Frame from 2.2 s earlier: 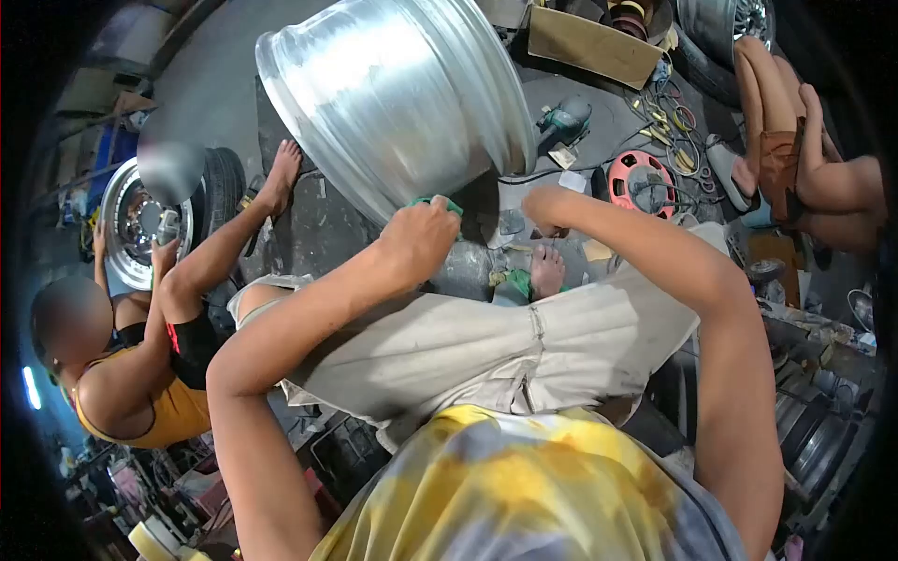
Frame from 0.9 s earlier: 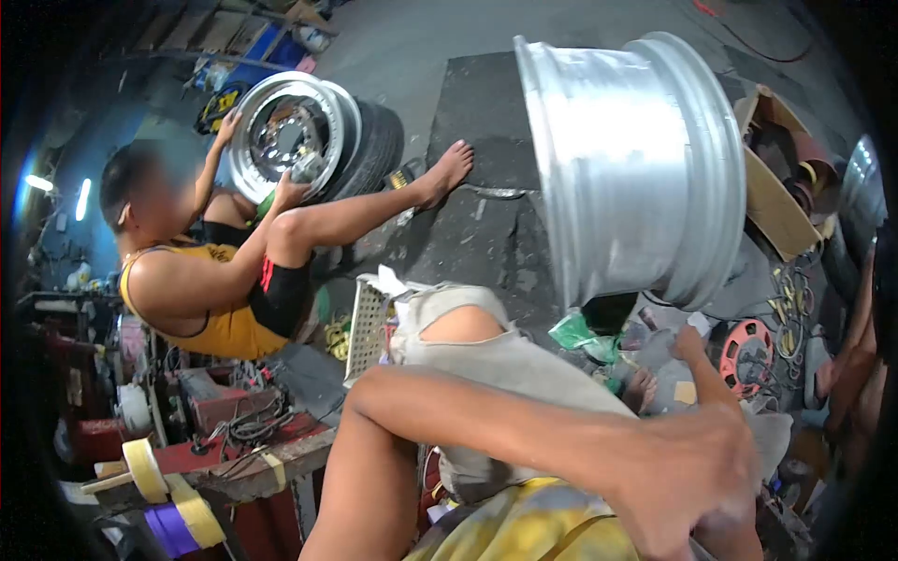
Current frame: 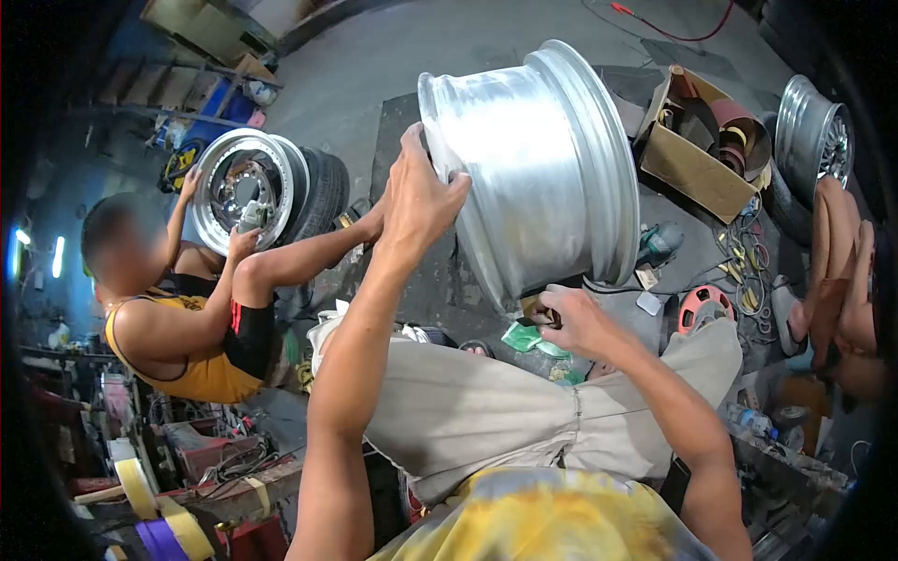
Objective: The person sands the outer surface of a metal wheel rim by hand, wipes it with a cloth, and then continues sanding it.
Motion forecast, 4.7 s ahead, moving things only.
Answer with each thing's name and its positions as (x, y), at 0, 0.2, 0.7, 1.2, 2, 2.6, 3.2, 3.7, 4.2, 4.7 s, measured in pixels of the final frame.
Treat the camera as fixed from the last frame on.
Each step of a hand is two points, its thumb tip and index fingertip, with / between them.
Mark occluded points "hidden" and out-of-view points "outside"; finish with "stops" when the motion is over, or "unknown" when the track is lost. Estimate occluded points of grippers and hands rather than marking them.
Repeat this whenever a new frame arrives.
silver metal wheel rim: (530, 171) (530, 170) (528, 168) (536, 187) (562, 190) (561, 191) (550, 185) (551, 182) (550, 194) (547, 193)
folded piece of sandpaper: (540, 313) (539, 308) (559, 287) (549, 277) (479, 247) (480, 253) (481, 260) (456, 198) (479, 279) (481, 282)
left hand: (456, 171)/(413, 124) (454, 168)/(408, 119) (436, 129)/(413, 117) (443, 162)/(451, 182) (444, 100)/(439, 113) (439, 101)/(433, 112) (437, 108)/(433, 114) (438, 105)/(435, 118) (434, 113)/(445, 129) (434, 114)/(446, 133)
right hand: (543, 331)/(543, 309) (543, 326)/(545, 308) (549, 305)/(564, 297) (537, 297)/(553, 297) (477, 272)/(472, 249) (479, 275)/(477, 250) (483, 280)/(479, 261) (458, 214)/(455, 192) (481, 285)/(485, 269) (483, 292)/(488, 275)

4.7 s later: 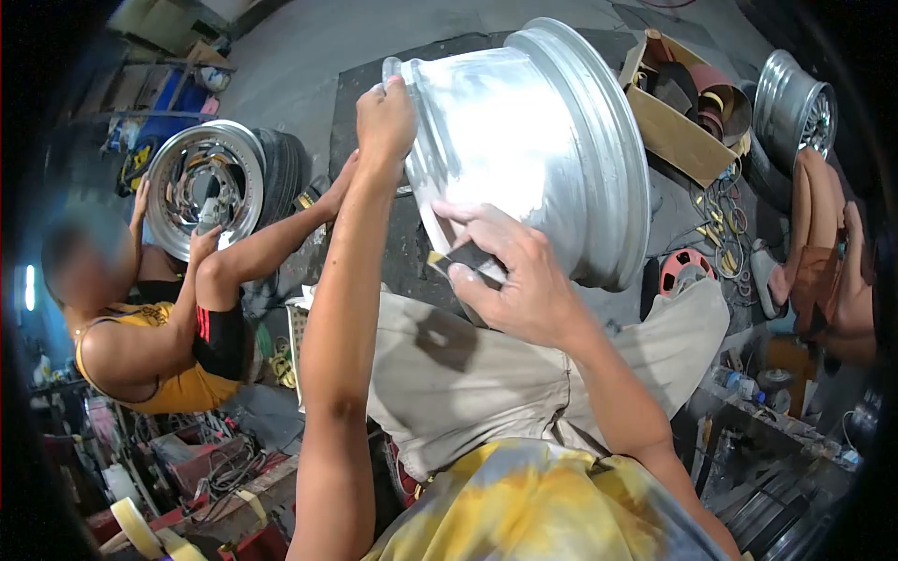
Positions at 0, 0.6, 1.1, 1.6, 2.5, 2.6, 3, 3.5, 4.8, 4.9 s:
folded piece of sandpaper: (460, 261) (470, 202) (466, 198) (468, 181) (458, 162) (461, 166) (472, 195) (456, 182) (457, 187) (449, 162)
right hand: (464, 272)/(469, 253) (462, 230)/(458, 204) (455, 196)/(467, 183) (452, 181)/(469, 180) (447, 168)/(462, 165) (445, 170)/(459, 164) (454, 189)/(466, 187) (440, 178)/(455, 178) (439, 185)/(456, 185) (437, 169)/(455, 168)

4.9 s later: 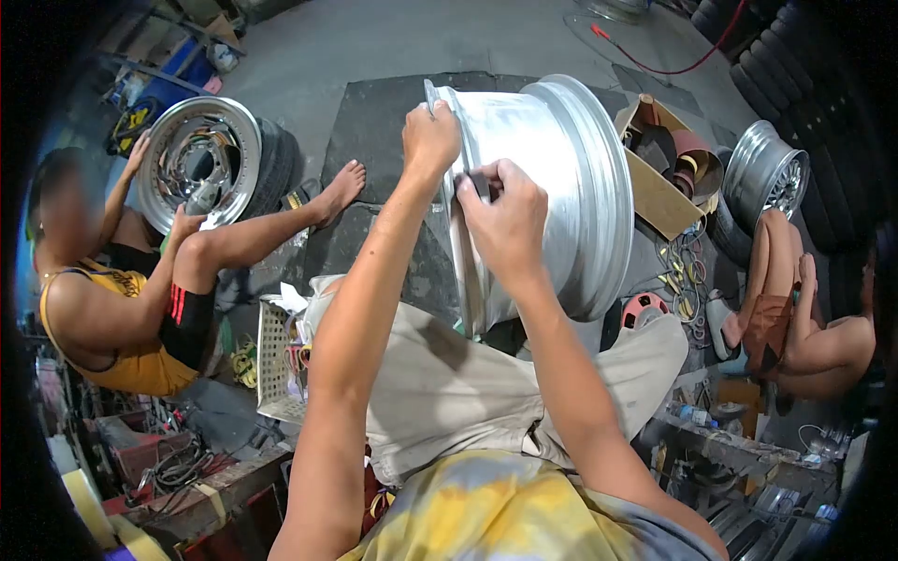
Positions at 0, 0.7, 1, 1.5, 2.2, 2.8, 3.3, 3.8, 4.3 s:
folded piece of sandpaper: (477, 184) (543, 251) (499, 215) (494, 212) (468, 208) (473, 215) (477, 232) (481, 192) (485, 212)
left hand: (440, 100)/(440, 117) (436, 80)/(426, 92) stops
right hand: (467, 188)/(481, 190) (522, 246)/(529, 250) (487, 210)/(507, 210) (479, 236)/(485, 207) (481, 234)/(464, 195) (483, 240)/(474, 201) (484, 257)/(476, 219) (479, 220)/(477, 179) (477, 230)/(480, 205)

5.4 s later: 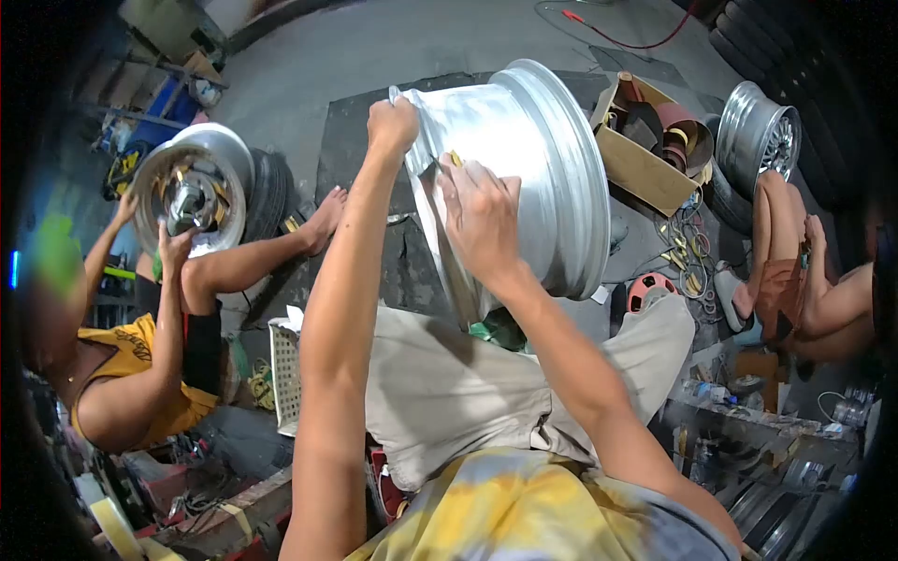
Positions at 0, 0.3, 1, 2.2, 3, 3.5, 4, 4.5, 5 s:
folded piece of sandpaper: (450, 164) (452, 163) (458, 193) (455, 161) (461, 175) (460, 144) (486, 192) (462, 149) (499, 176)
left hand: (401, 98)/(401, 113) (400, 97)/(399, 112) (399, 97)/(396, 110) (406, 93)/(400, 105) (404, 92)/(399, 102) stops
right hand: (444, 192)/(447, 170) (446, 179)/(448, 163) (452, 213)/(456, 191) (471, 192)/(456, 160) (470, 200)/(456, 176) (481, 167)/(455, 134) (493, 211)/(479, 176) (480, 180)/(466, 149) (509, 205)/(497, 168)

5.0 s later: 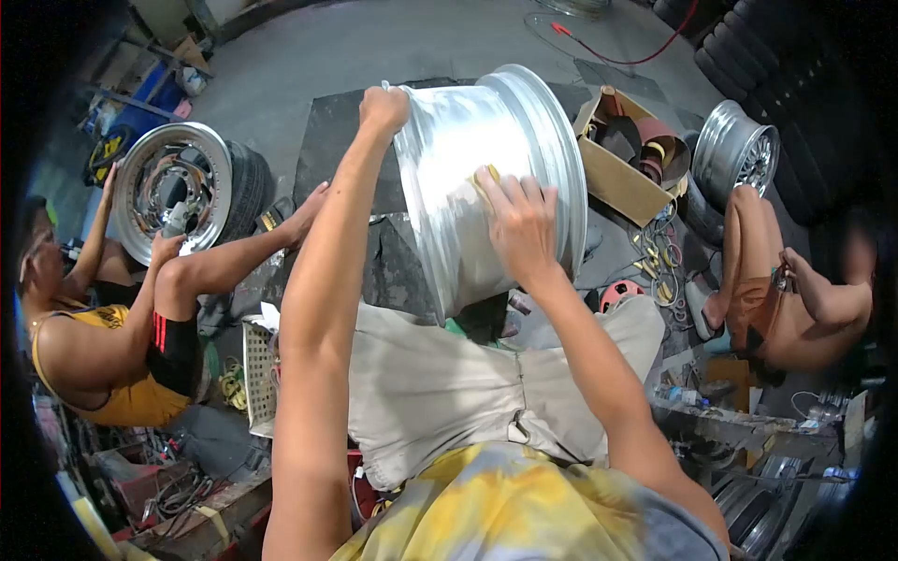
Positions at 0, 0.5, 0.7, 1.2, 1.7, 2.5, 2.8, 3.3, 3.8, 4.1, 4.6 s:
folded piece of sandpaper: (484, 180) (489, 170) (480, 143) (503, 180) (492, 147) (499, 202) (487, 206) (472, 179) (481, 206) (492, 211) (630, 248)
left hand: (394, 91)/(383, 101) (394, 87)/(384, 97) (395, 90)/(386, 98) (394, 88)/(388, 94) (400, 92)/(396, 100) (398, 88)/(393, 94) (397, 88)/(391, 95) (394, 92)/(386, 95) (394, 91)/(383, 100) (390, 82)/(378, 90) (486, 106)/(478, 100)
right hand: (492, 208)/(483, 172) (489, 190)/(487, 167) (484, 160)/(481, 134) (501, 188)/(496, 165) (492, 170)/(491, 141) (500, 222)/(492, 191) (490, 223)/(482, 188) (479, 209)/(474, 170) (489, 236)/(487, 199) (497, 235)/(494, 207) (620, 244)/(617, 243)

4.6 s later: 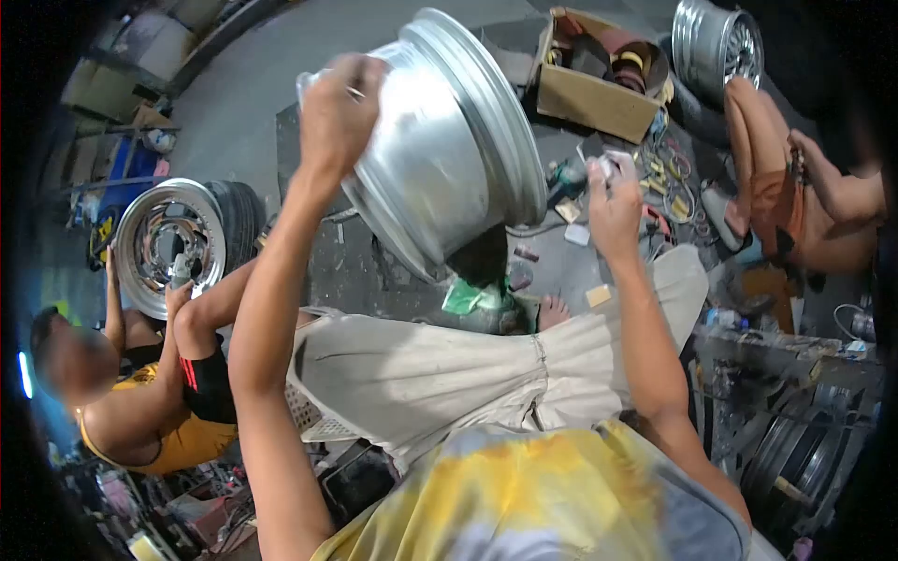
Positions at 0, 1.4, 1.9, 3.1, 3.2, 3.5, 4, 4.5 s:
green cloth: (474, 297) (344, 141) (392, 47) (459, 176) (418, 134) (426, 111) (479, 299) (479, 299)
folded piece of sandpaper: (608, 165) (557, 186) (550, 174) (569, 175) (569, 177) (565, 171) (529, 179) (501, 194)
left hand: (381, 68)/(378, 65) (246, 84)/(257, 86) (394, 54)/(364, 50) (423, 211)/(430, 197) (390, 154)/(388, 141) (401, 144)/(406, 113) (489, 209)/(483, 194) (479, 186)/(488, 188)
right hand: (593, 163)/(593, 163) (540, 191)/(558, 184) (528, 177)/(546, 175) (547, 173)/(570, 186) (547, 172)/(567, 184) (546, 170)/(560, 173) (543, 175)/(528, 183) (494, 221)/(493, 203)

